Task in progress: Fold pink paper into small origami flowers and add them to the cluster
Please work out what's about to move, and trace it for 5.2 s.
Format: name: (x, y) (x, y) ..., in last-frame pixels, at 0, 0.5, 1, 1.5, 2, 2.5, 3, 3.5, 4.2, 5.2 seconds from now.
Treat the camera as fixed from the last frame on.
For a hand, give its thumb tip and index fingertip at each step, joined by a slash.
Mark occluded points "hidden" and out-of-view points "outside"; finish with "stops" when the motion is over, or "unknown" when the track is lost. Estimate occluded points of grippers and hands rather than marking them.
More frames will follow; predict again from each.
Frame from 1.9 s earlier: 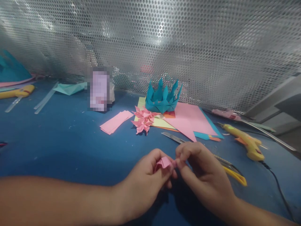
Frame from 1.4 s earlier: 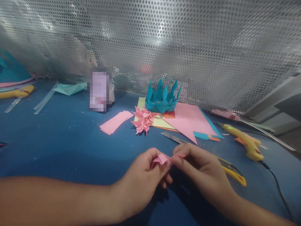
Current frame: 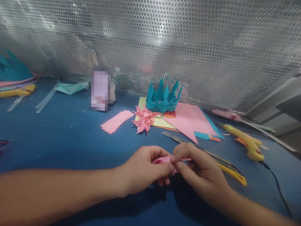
pink folded origami paper: (168, 161) (172, 164) (171, 163) (169, 161) (170, 159) (166, 157) (165, 153) stops
left hand: (186, 170)/(173, 168) (182, 166)/(174, 166) (174, 155)/(166, 164) (175, 156)/(168, 162) (175, 153)/(167, 158) (168, 149)/(164, 148) (172, 156)/(169, 148) (172, 155)/(170, 146) (171, 161)/(170, 143) (174, 161)/(166, 142)
right hand: (179, 160)/(176, 165) (181, 165)/(178, 170) (174, 157)/(173, 160) (170, 153)/(175, 163) (172, 153)/(173, 154) (172, 155)/(176, 152) (172, 152)/(171, 152) (171, 155)/(169, 156) (170, 155)/(168, 155) (168, 159)/(167, 153)

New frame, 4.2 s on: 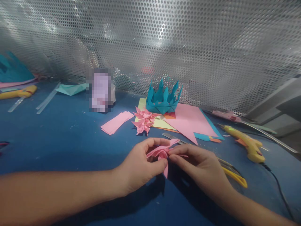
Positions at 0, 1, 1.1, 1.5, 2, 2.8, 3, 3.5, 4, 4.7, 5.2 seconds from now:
pink folded origami paper: (164, 154) (163, 153) (163, 153) (167, 154) (171, 155) (166, 160) (165, 162) (168, 157) (164, 164) (167, 167) (167, 165)
left hand: (170, 162)/(169, 144) (174, 162)/(165, 143) (174, 164)/(165, 143) (176, 170)/(168, 145) (173, 159)/(169, 153) (163, 158)/(166, 161) (162, 157)/(162, 161) (171, 159)/(167, 154) (162, 157)/(160, 163) (168, 161)/(165, 162) (173, 173)/(168, 162)
right hand: (170, 156)/(168, 156) (167, 160)/(166, 154) (167, 161)/(166, 155) (171, 155)/(169, 155) (176, 153)/(175, 155) (173, 159)/(172, 162) (173, 159)/(172, 163) (174, 156)/(173, 159) (171, 161)/(170, 166) (171, 161)/(172, 166) (172, 163)/(173, 165)

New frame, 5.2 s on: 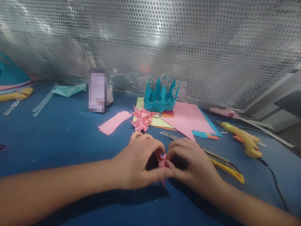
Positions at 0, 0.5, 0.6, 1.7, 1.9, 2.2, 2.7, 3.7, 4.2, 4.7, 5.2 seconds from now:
pink folded origami paper: (162, 163) (161, 165) (161, 165) (161, 166) (159, 167) (162, 168) (163, 164) (169, 151) (170, 155) (165, 153) (162, 159)
left hand: (168, 170)/(163, 160) (158, 164)/(161, 160) (159, 163)/(160, 161) (158, 164)/(162, 161) (157, 164)/(161, 162) (157, 164)/(160, 163) (159, 161)/(162, 159) (160, 151)/(166, 155) (164, 158)/(172, 161) (161, 154)/(162, 155) (161, 159)/(159, 161)
right hand: (168, 161)/(168, 163) (166, 161)/(167, 165) (165, 162)/(167, 165) (166, 163)/(169, 169) (167, 164)/(170, 169) (167, 165)/(169, 170) (166, 162)/(168, 166) (170, 149)/(170, 139) (169, 155)/(170, 138) (173, 156)/(169, 145) (167, 154)/(168, 156)

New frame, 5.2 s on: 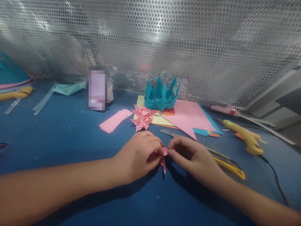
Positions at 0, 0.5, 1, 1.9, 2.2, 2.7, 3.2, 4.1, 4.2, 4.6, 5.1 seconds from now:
pink folded origami paper: (164, 156) (165, 157) (166, 159) (167, 163) (168, 165) (167, 163) (167, 160) (167, 160) (167, 160) (167, 164) (167, 165)
left hand: (162, 156)/(161, 158) (163, 156)/(163, 160) (166, 156)/(165, 160) (172, 160)/(170, 165) (173, 167)/(172, 170) (167, 162)/(167, 166) (165, 158)/(166, 163) (164, 161)/(165, 164) (164, 161)/(165, 164) (166, 162)/(166, 166) (165, 163)/(166, 169)
right hand: (168, 151)/(169, 153) (167, 153)/(168, 152) (166, 156)/(168, 152) (167, 156)/(169, 155) (168, 160)/(170, 157) (169, 160)/(170, 153) (169, 159)/(166, 158) (168, 157)/(168, 160) (168, 157)/(168, 160) (166, 160)/(171, 163) (166, 160)/(171, 164)

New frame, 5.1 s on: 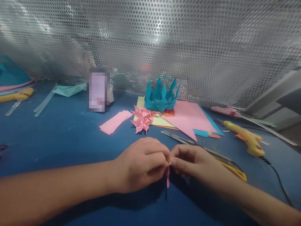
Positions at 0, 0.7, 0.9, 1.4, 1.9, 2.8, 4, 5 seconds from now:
pink folded origami paper: (168, 168) (166, 164) (168, 167) (170, 172) (164, 162) (165, 166) (167, 166) (162, 165)
left hand: (166, 165)/(167, 171) (166, 159)/(165, 162) (166, 164)/(167, 168) (169, 169)/(170, 176) (169, 161)/(162, 157) (167, 161)/(164, 162) (165, 163)/(165, 165) (160, 160)/(159, 161)
right hand: (167, 163)/(171, 166) (175, 157)/(169, 161) (177, 160)/(172, 166) (171, 163)/(174, 170) (177, 154)/(173, 157) (179, 153)/(174, 157) (172, 157)/(172, 163) (175, 154)/(169, 145)

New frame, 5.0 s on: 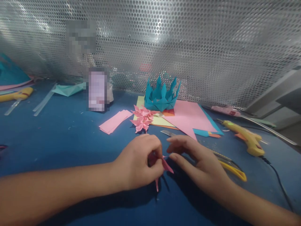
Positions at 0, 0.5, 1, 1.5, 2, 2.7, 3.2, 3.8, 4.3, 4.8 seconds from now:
left hand: (160, 160)/(159, 161) (156, 159)/(156, 158) (158, 159)/(157, 159) (160, 159)/(159, 160) (163, 160)/(162, 161) (163, 159)/(160, 162) (162, 158)/(158, 161) (165, 165)/(163, 161) (166, 159)/(159, 155) (169, 159)/(160, 155)
right hand: (175, 154)/(168, 145) (169, 163)/(163, 164) (168, 163)/(168, 161) (165, 159)/(171, 157) (167, 157)/(171, 156) (167, 158)/(175, 154) (166, 157)/(174, 151) (168, 156)/(173, 156) (165, 157)/(171, 154) (164, 156)/(171, 152)

